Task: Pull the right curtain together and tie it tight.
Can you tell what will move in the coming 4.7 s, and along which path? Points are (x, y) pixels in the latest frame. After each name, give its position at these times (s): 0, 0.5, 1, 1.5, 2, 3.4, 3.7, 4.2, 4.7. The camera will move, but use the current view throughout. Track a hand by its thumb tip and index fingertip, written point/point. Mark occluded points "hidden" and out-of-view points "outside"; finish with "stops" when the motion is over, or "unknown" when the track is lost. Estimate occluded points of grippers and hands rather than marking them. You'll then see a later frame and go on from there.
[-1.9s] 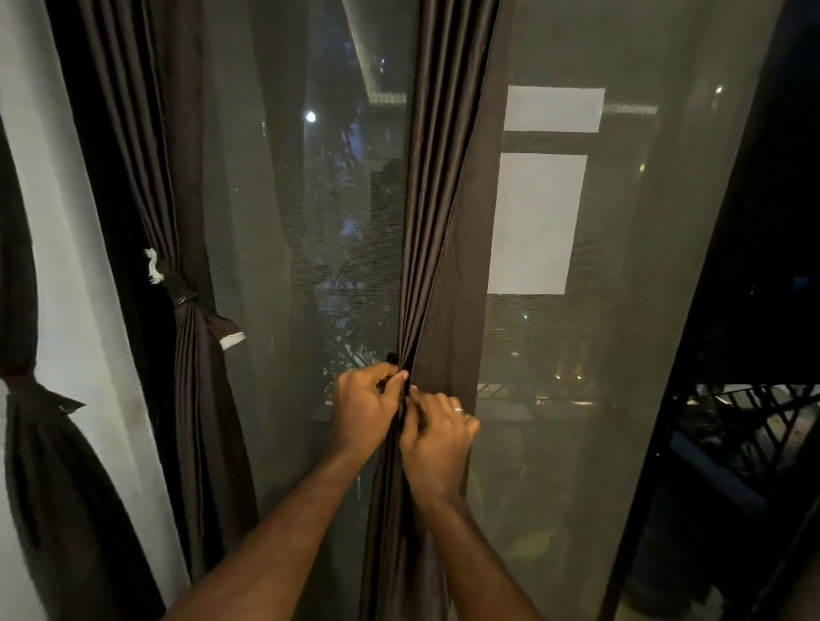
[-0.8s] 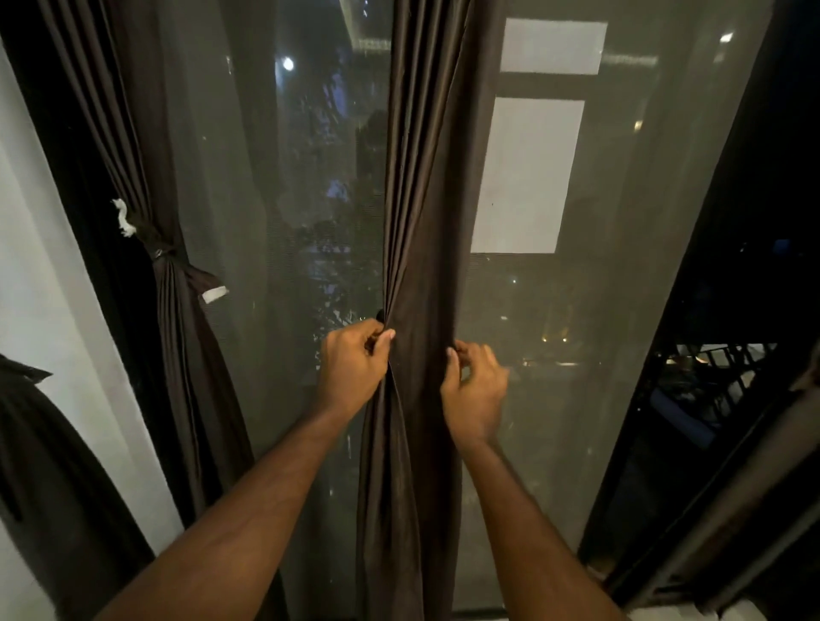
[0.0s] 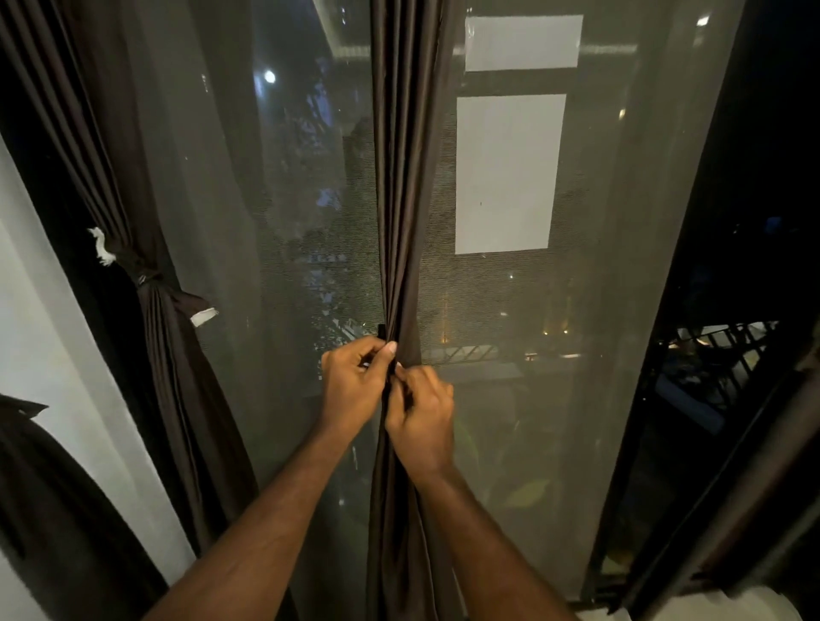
dark brown curtain: (401, 320) (387, 320) (372, 316) (380, 316) (373, 312) (373, 316) (371, 315) (369, 315) (367, 324)
left hand: (388, 345)/(390, 363) (371, 340)/(351, 361) (340, 341)/(325, 359) (361, 346)/(354, 355) (367, 344)/(356, 365) (370, 354)/(367, 347) (374, 351)/(369, 349) (379, 340)/(351, 354) (360, 356)/(362, 351)
right hand: (400, 379)/(393, 376) (401, 377)/(395, 371) (397, 351)/(402, 334) (392, 379)/(395, 362) (363, 389)/(359, 367) (374, 363)/(357, 335) (381, 369)/(358, 346) (391, 322)/(384, 334) (368, 340)/(355, 356)

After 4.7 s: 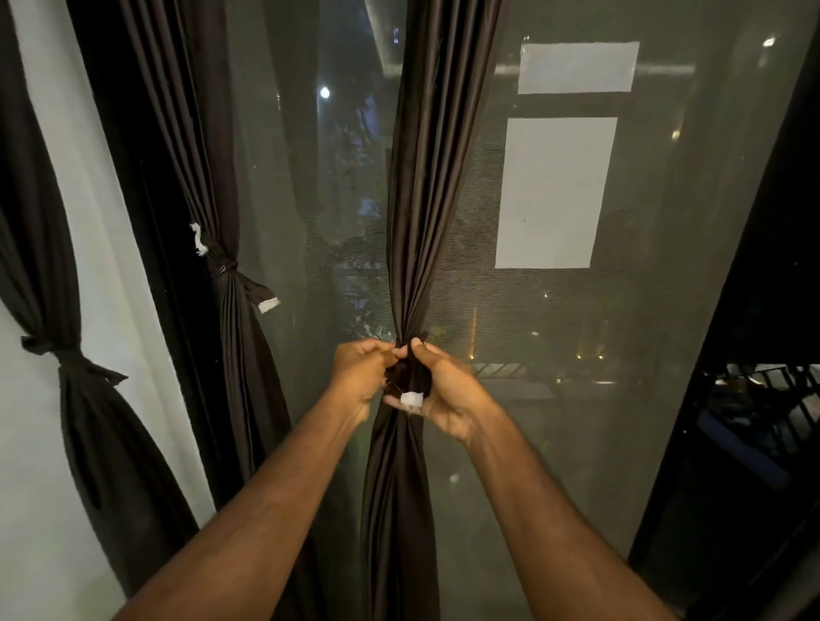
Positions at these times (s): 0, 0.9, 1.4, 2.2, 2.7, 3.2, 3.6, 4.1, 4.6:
dark brown curtain: (410, 327) (421, 319) (445, 338) (427, 323) (420, 328) (421, 331) (420, 338) (433, 328) (426, 325)
left hand: (401, 357)/(403, 352) (413, 348)/(415, 364) (444, 377)/(438, 387) (420, 353)/(417, 363) (420, 380)/(406, 366) (425, 370)/(419, 365) (425, 363)/(405, 385) (419, 361)/(422, 350) (405, 304)/(404, 328)
right hand: (410, 342)/(397, 356) (398, 411)/(391, 415) (451, 377)/(444, 375) (431, 369)/(425, 344) (431, 379)/(420, 366) (443, 354)/(428, 353) (408, 394)/(433, 392) (426, 366)/(437, 397) (424, 360)/(431, 404)

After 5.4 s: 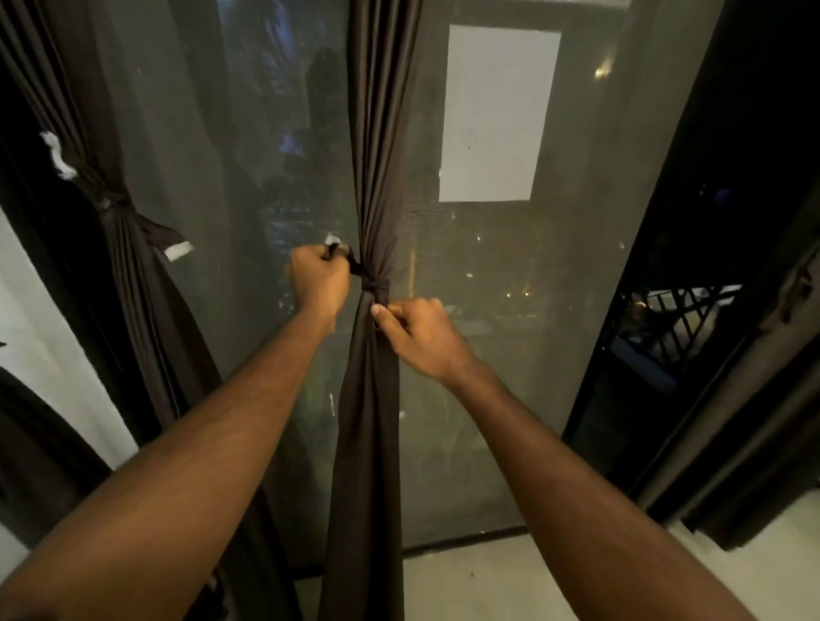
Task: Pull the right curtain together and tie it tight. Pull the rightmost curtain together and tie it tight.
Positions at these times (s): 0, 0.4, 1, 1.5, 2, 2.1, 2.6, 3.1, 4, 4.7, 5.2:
dark brown curtain: (377, 275) (406, 268) outside stops
dark brown curtain: (743, 378) (743, 378) (743, 378) (743, 378) (743, 378) (743, 378) outside outside outside outside outside
left hand: (341, 242)/(339, 271) (400, 277)/(384, 315) (543, 214)/(505, 238) (768, 91)/(726, 117) outside outside outside outside outside outside outside
right hand: (376, 304)/(406, 335) (420, 305)/(437, 325) (563, 263)/(567, 268) outside outside outside outside outside outside outside outside

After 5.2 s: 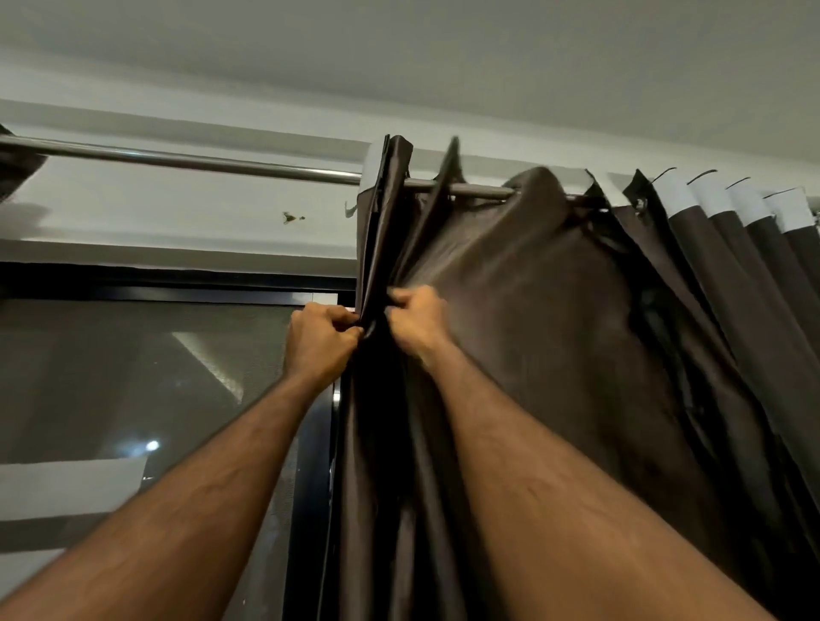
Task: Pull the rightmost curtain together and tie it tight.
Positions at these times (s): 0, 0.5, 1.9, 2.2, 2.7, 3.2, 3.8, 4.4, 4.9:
dark brown curtain: (416, 410) (412, 419) (399, 416) (409, 425) (404, 420) (263, 441) outside outside outside
left hand: (359, 329)/(363, 321) (371, 316)/(376, 332) (370, 328)/(374, 339) (378, 317)/(379, 339) (369, 331)/(371, 332) (283, 340)/(280, 349) (262, 534)/(288, 558) outside outside
right hand: (394, 314)/(388, 294) (370, 318)/(365, 303) (389, 325)/(384, 314) (386, 323)/(380, 305) (466, 320)/(464, 303) (315, 333)/(314, 335) (300, 542)/(312, 530) outside outside

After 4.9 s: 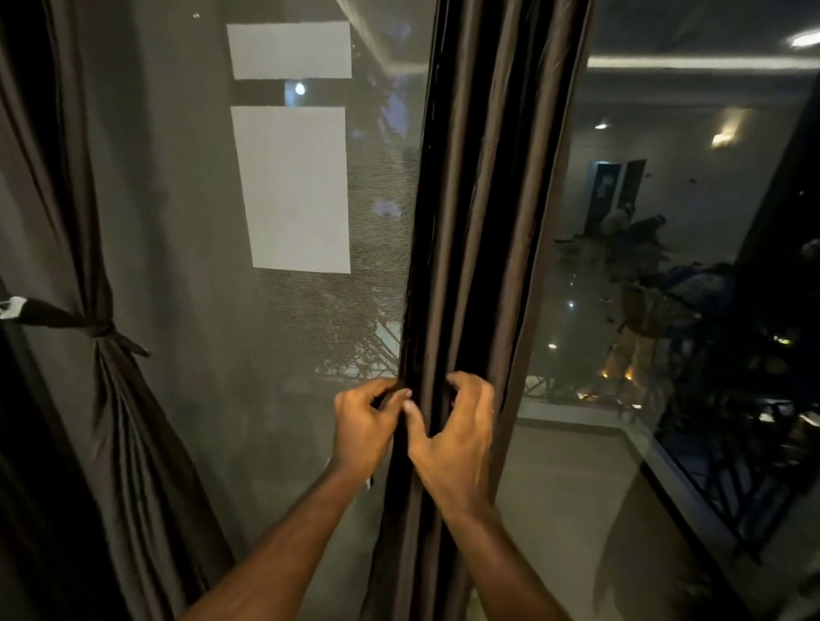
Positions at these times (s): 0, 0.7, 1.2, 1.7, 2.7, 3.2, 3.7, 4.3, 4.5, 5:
dark brown curtain: (455, 333) (446, 365) (444, 375) (459, 369) (454, 365) (460, 373) (458, 395) (459, 391) (448, 384) (462, 385)
left hand: (406, 391)/(409, 392) (374, 406)/(375, 402) (378, 411)/(373, 412) (387, 409)/(385, 407) (401, 410)/(394, 413) (400, 399)/(397, 404) (415, 410)/(413, 412) (410, 407)/(405, 414) (401, 400)/(394, 409) (416, 404)/(409, 413)
right hand: (408, 400)/(447, 375) (385, 424)/(386, 420) (374, 436)/(372, 429) (470, 430)/(482, 420) (401, 435)/(397, 437) (470, 449)/(501, 442) (427, 444)/(425, 446) (411, 460)/(406, 460) (461, 467)/(488, 470) (496, 464)/(493, 464)

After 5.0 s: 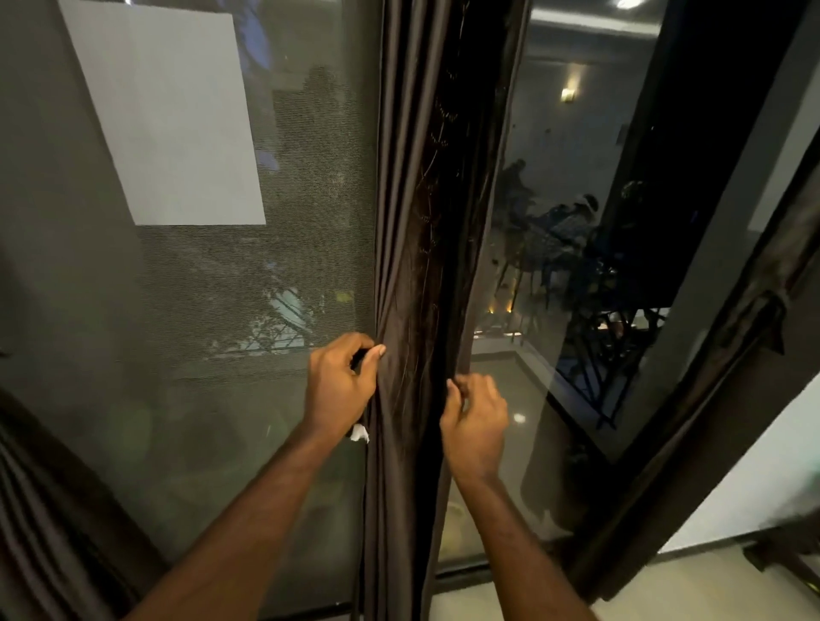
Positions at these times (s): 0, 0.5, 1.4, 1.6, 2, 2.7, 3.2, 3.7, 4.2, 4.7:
dark brown curtain: (418, 320) (412, 329) (435, 335) (441, 335) (432, 332) (427, 317) (405, 321) (382, 321) (394, 315) (396, 319)
left hand: (378, 346)/(372, 355) (381, 349)/(374, 358) (413, 363)/(409, 379) (437, 369)/(423, 384) (415, 371)/(410, 388) (410, 359)/(405, 369) (375, 358)/(384, 357) (339, 353)/(340, 354) (353, 352)/(346, 356) (374, 358)/(377, 368)
right hand: (457, 386)/(455, 386) (416, 388)/(413, 389) (420, 408)/(413, 409) (419, 412)/(413, 403) (452, 348)/(461, 323) (440, 345)/(450, 322) (427, 347)/(433, 328) (413, 361)/(420, 346) (426, 359)/(431, 350) (387, 379)/(378, 371)

